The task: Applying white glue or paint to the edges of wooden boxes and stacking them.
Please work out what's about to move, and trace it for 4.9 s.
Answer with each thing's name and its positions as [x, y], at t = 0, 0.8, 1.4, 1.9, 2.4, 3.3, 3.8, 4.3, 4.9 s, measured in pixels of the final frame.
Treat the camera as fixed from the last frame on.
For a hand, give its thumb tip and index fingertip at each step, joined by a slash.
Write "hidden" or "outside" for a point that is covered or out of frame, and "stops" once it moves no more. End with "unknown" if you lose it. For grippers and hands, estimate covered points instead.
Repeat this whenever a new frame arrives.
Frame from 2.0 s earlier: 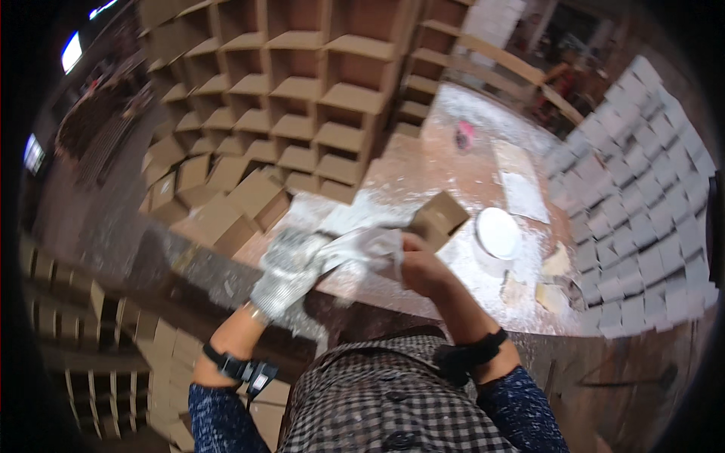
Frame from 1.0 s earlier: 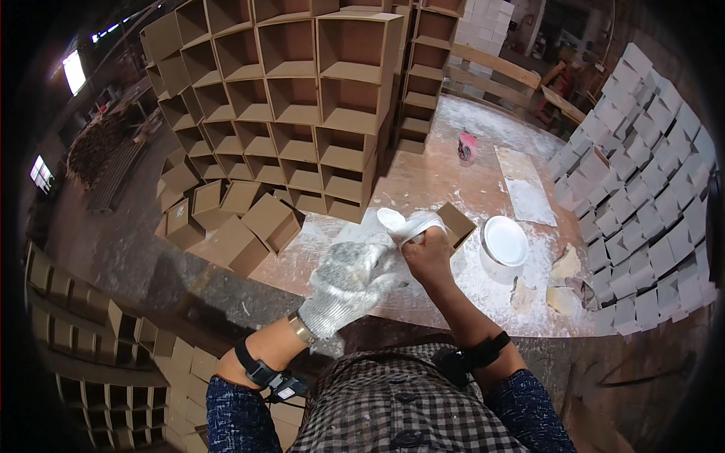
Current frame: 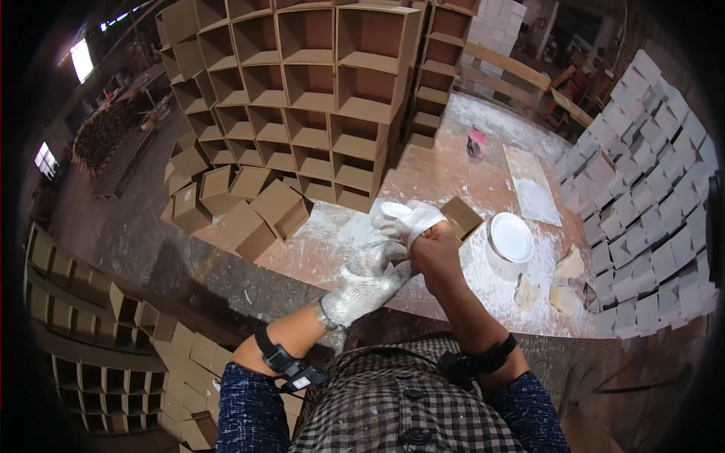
left hand: [411, 266]/[406, 253] [414, 319]/[417, 308] [408, 319]/[411, 306] [406, 320]/[408, 300] [414, 318]/[421, 296] [416, 325]/[430, 306] [430, 269]/[427, 241] [444, 242]/[437, 236] [454, 252]/[447, 246]
right hand: [398, 225]/[396, 214] [404, 241]/[389, 234] [397, 219]/[376, 227] [375, 213]/[362, 206] [381, 239]/[384, 207] [388, 208]/[378, 203] [419, 217]/[424, 215] [425, 238]/[433, 227] [451, 222]/[466, 222]

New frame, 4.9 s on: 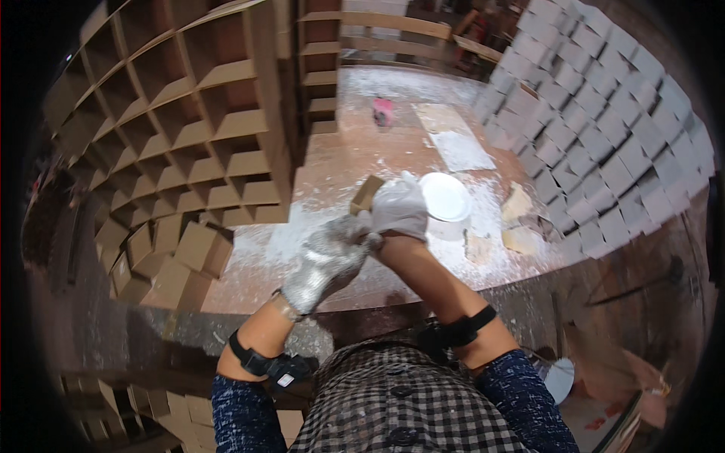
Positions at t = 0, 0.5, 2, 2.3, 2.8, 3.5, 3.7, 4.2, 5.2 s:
small open wooden box: [367, 196] [367, 196] [367, 196] [367, 196] [367, 196] [367, 196] [367, 196] [367, 196] [382, 199]
left hand: [375, 244]/[367, 238] [410, 271]/[400, 268] [503, 250]/[494, 242] [511, 239]/[508, 234] [538, 265]/[537, 258] [505, 243]/[501, 242] [506, 250]/[507, 242] [502, 235]/[495, 226] [409, 213]/[396, 199]
right hand: [368, 208]/[385, 202] [372, 234]/[369, 228] [518, 172]/[496, 167] [499, 170]/[497, 161] [521, 168]/[496, 160] [545, 176]/[512, 163] [534, 174]/[494, 168] [492, 180]/[488, 173] [504, 231]/[502, 233]

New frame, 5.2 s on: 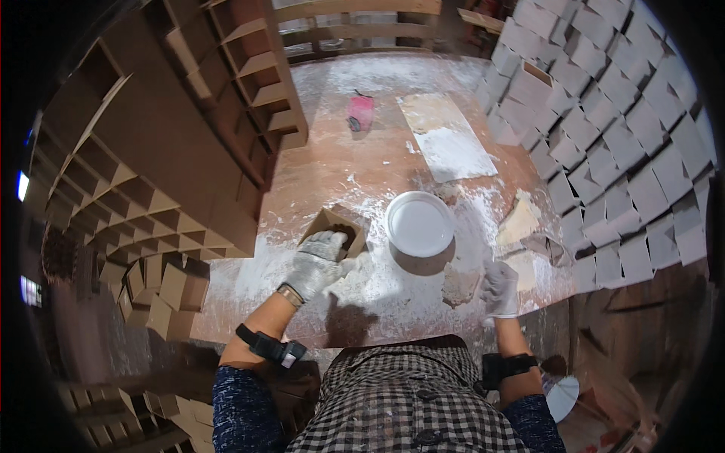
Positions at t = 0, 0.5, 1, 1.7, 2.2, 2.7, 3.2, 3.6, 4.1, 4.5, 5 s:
small open wooden box: [334, 237] [335, 237] [356, 270] [360, 278] [357, 276] [349, 274] [357, 280] [358, 280] [352, 283] [361, 278] [362, 272]
grey rag: [544, 246] [544, 246] [544, 246] [554, 246] [545, 258] [539, 248] [537, 247] [538, 244] [551, 256] [535, 256] [557, 225]
left hand: [357, 258]/[344, 240] [321, 273]/[327, 266] [362, 298]/[358, 284] [369, 305]/[363, 292] [365, 307]/[364, 298] [355, 305]/[358, 295] [362, 310]/[360, 304] [364, 312]/[364, 304] [350, 310]/[353, 305] [366, 311]/[367, 301] [372, 302]/[372, 290]
right hand: [487, 267]/[485, 269] [532, 308]/[537, 316] [556, 261]/[560, 254] [556, 250]/[557, 246] [557, 256]/[560, 256] [547, 257]/[560, 246] [535, 268]/[547, 258] [532, 258]/[549, 248] [573, 245]/[558, 242] [546, 245]/[540, 238] [552, 229]/[559, 231]

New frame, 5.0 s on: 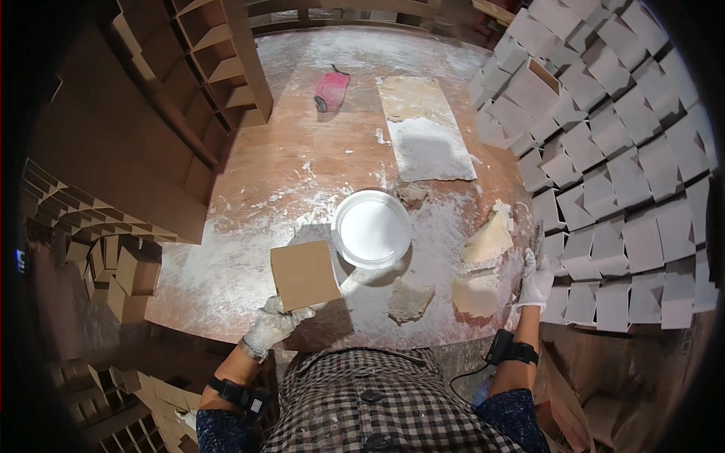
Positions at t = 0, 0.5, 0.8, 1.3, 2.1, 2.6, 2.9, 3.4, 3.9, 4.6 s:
small open wooden box: [305, 275] [307, 275] [306, 275] [307, 275] [305, 290] [311, 279] [318, 275] [327, 275] [329, 282] [329, 295]
grey rag: [536, 249] [521, 261] stops
paint-stained sponge piece: [410, 300] [410, 300] [410, 300] [410, 297] [376, 227] [389, 221] [384, 235] [380, 240] [348, 257] [353, 290]
left hand: [309, 311]/[312, 297] [315, 308]/[316, 296] [315, 307]/[315, 294] [315, 313]/[315, 299] [279, 314]/[284, 297] [311, 303]/[308, 277] [323, 304]/[320, 267] [331, 304]/[335, 281] [334, 318]/[334, 302] [338, 335]/[337, 314]
right hand: [529, 253]/[537, 254] [472, 258]/[476, 248] [419, 286]/[417, 273] [410, 305]/[403, 280] [384, 228]/[386, 224] [390, 222]/[389, 222] [394, 234]/[394, 234] [381, 245]/[380, 230] [347, 261]/[344, 251] [358, 280]/[354, 263]

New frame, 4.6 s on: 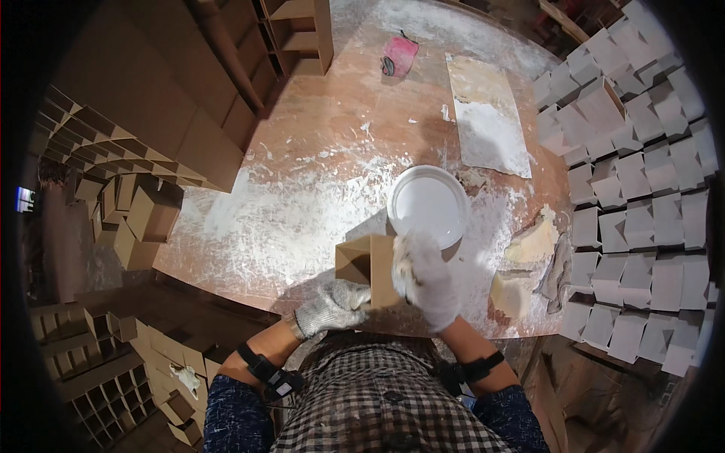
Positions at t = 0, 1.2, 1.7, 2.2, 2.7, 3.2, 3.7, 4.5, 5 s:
small open wooden box: [372, 270] [375, 261] [369, 248] [357, 239] [361, 234] [343, 228] [347, 227] [353, 228] [349, 238]
paint-stained sponge piece: [403, 270] [407, 242] [413, 230] [413, 246] [410, 311] [355, 209] [364, 199] [424, 278] [393, 207]
left hand: [373, 315]/[376, 291] [376, 309]/[382, 294] [367, 293]/[367, 278] [358, 282]/[357, 270] [363, 282]/[361, 267] [357, 276]/[363, 262] [371, 272]/[363, 261] [325, 271]/[334, 253] [352, 280]/[349, 267]
right hand: [411, 260]/[410, 241] [409, 261]/[403, 245] [414, 232]/[414, 224] [418, 252]/[419, 226] [414, 327]/[407, 306] [368, 228]/[363, 203] [375, 205]/[370, 196] [424, 289]/[428, 263] [399, 218]/[391, 191]

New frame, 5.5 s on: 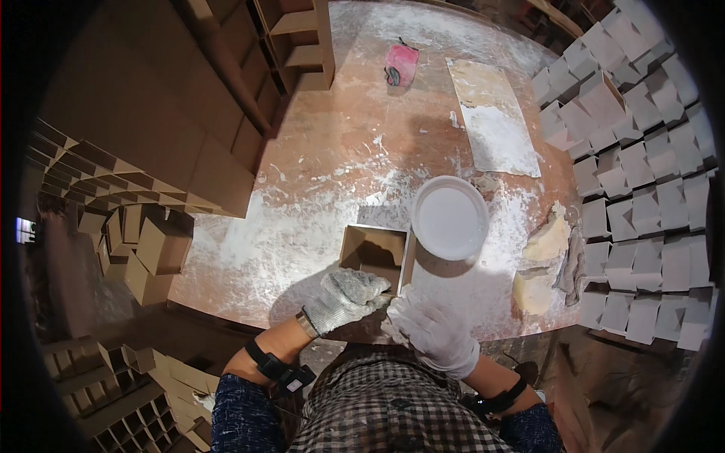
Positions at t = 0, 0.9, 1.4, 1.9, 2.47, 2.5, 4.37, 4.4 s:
small open wooden box: [376, 259] [381, 266] [396, 269] [394, 265] [395, 274] [395, 275] [398, 296] [398, 295]
paint-stained sponge piece: [394, 325] [466, 234] [467, 224] [450, 254] [460, 231] [460, 229] [411, 344] [410, 344]
left hand: [386, 301]/[381, 287] [375, 309]/[374, 294] [384, 307]/[387, 291] [380, 300]/[381, 288] [394, 314]/[392, 297] [392, 314]/[390, 297] [383, 341]/[398, 323] [383, 342]/[397, 324]
right hand: [403, 322]/[399, 311] [474, 240]/[473, 229] [466, 227]/[464, 218] [456, 259]/[462, 249] [455, 250]/[452, 231] [458, 246]/[455, 223] [416, 344]/[416, 332] [414, 349]/[414, 338]

